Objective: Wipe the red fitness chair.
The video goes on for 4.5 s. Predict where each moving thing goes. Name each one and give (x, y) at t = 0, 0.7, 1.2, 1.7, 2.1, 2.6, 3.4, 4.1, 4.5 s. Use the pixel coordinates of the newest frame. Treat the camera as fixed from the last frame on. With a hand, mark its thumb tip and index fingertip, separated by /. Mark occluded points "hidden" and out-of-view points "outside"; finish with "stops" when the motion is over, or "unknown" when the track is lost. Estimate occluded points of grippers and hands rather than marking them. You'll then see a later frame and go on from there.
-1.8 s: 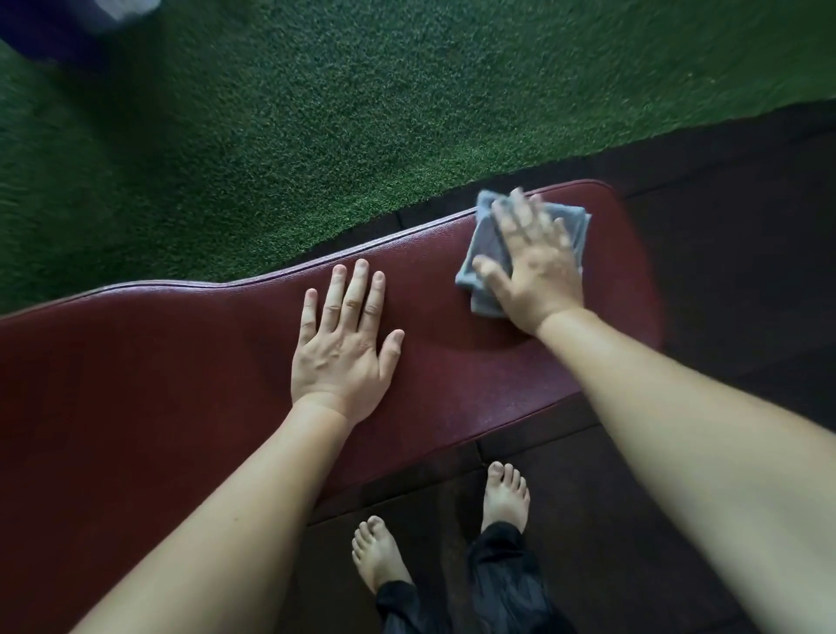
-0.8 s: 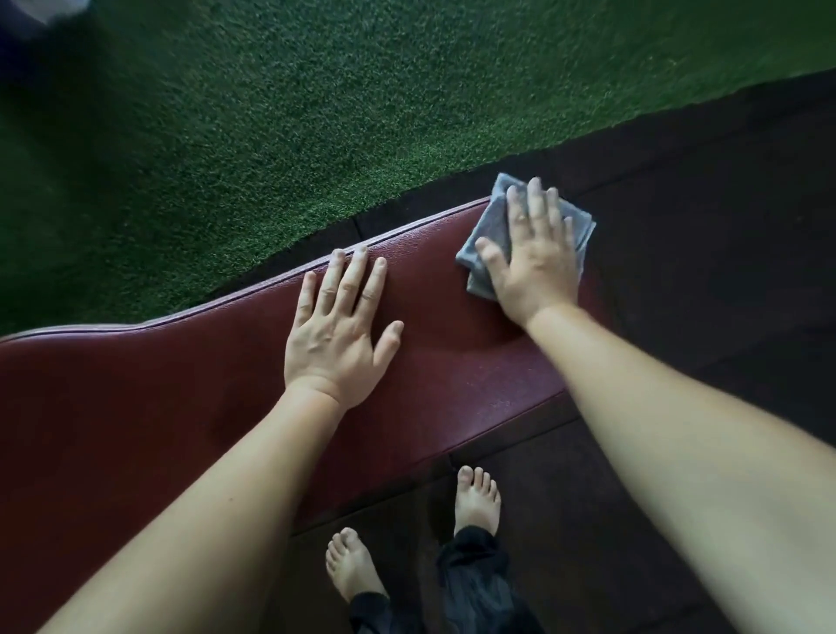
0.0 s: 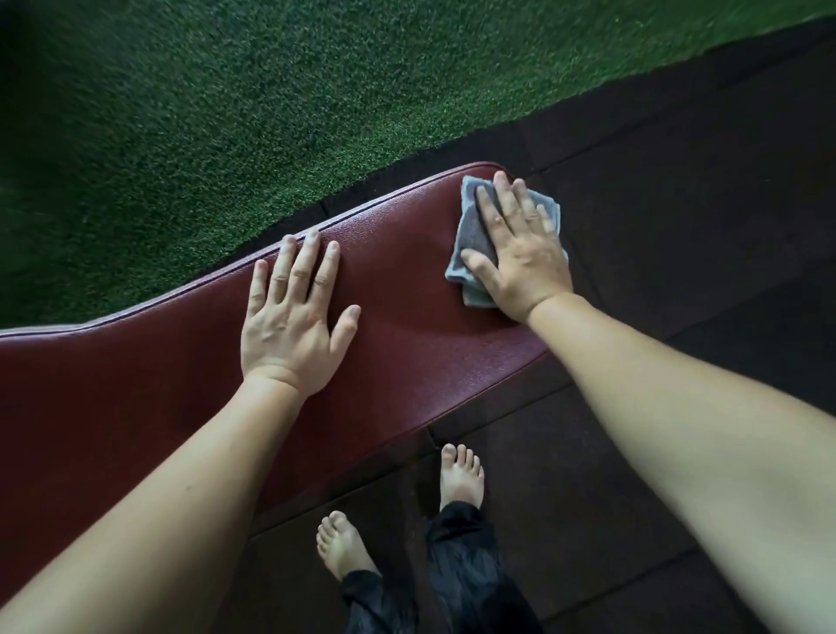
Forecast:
gray folded towel: (503, 242) (467, 339) (465, 345) (467, 300) (412, 233) (438, 217) (380, 316) (287, 298) (309, 353)
left hand: (349, 303)/(322, 243) (349, 305)/(323, 243) (349, 305)/(322, 244) (351, 305)/(325, 245) (349, 305)/(313, 243) (351, 304)/(314, 243) (224, 342)/(191, 284) (151, 396)/(114, 340) (153, 400)/(116, 341)
right hand: (469, 252)/(485, 191) (423, 344)/(456, 289) (422, 346)/(455, 291) (424, 307)/(450, 247) (365, 248)/(377, 197) (398, 233)/(408, 182) (335, 335)/(352, 267) (225, 306)/(266, 247) (260, 368)/(295, 303)

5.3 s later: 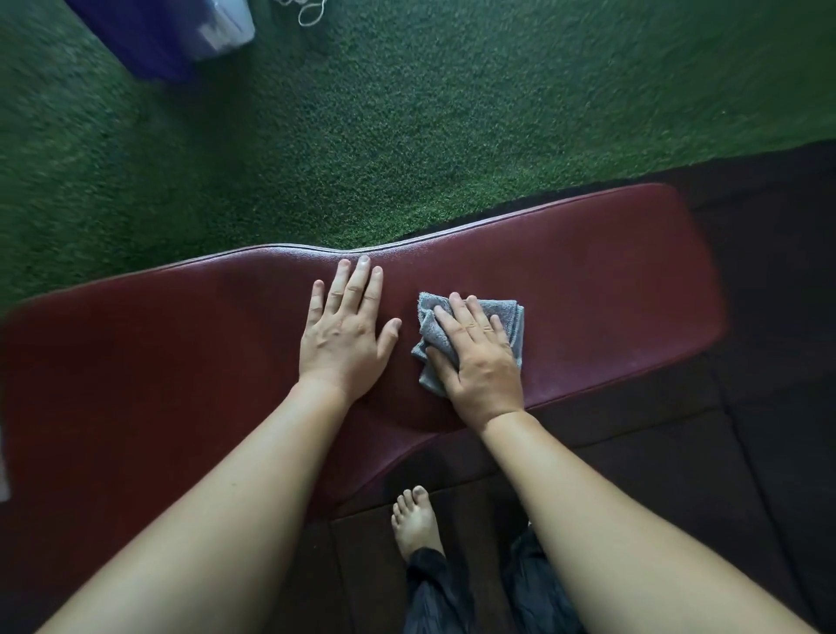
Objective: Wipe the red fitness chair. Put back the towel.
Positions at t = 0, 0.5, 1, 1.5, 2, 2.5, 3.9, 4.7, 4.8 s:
gray folded towel: (470, 342) (493, 287) outside hidden hidden hidden hidden hidden hidden
left hand: (393, 318)/(371, 269) (417, 311)/(393, 233) outside unknown
right hand: (431, 346)/(440, 307) (477, 294)/(480, 260) unknown

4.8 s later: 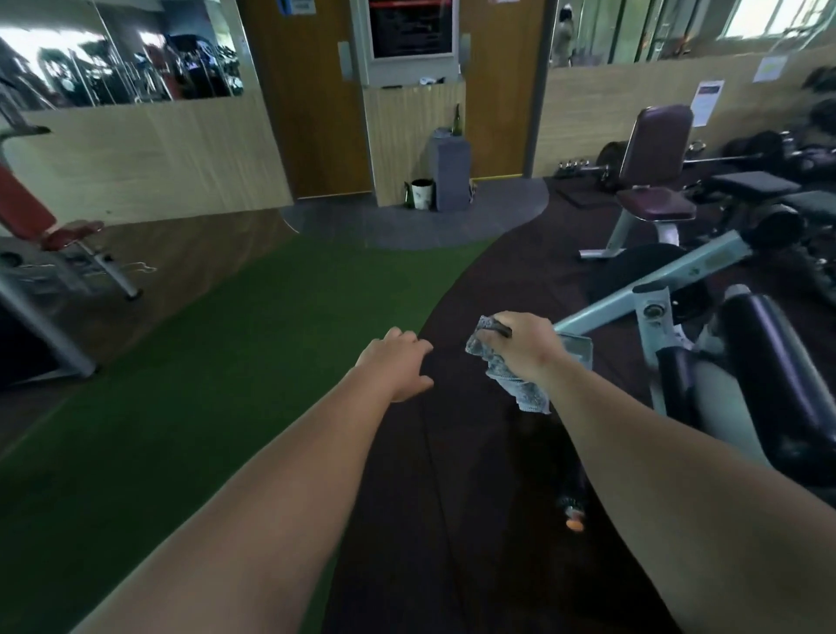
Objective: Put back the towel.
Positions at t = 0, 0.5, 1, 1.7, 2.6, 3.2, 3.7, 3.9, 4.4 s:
gray folded towel: (506, 369) (489, 233) (489, 176) (495, 136) (496, 114) (478, 111) (465, 115) (461, 124) (456, 139)
left hand: (432, 380)/(428, 343) (447, 252)/(445, 234) (457, 187)/(457, 177) (473, 144)/(473, 137) (485, 117)/(482, 115) (473, 102)/(471, 103) (458, 111)/(455, 115) (456, 121)/(453, 123) (450, 138)/(445, 140)
right hand: (482, 332)/(504, 349) (477, 215)/(489, 221) (480, 162)/(487, 168) (488, 126)/(495, 130) (490, 105)/(493, 109) (476, 103)/(476, 110) (467, 107)/(465, 113) (465, 121)/(466, 123) (460, 134)/(462, 136)

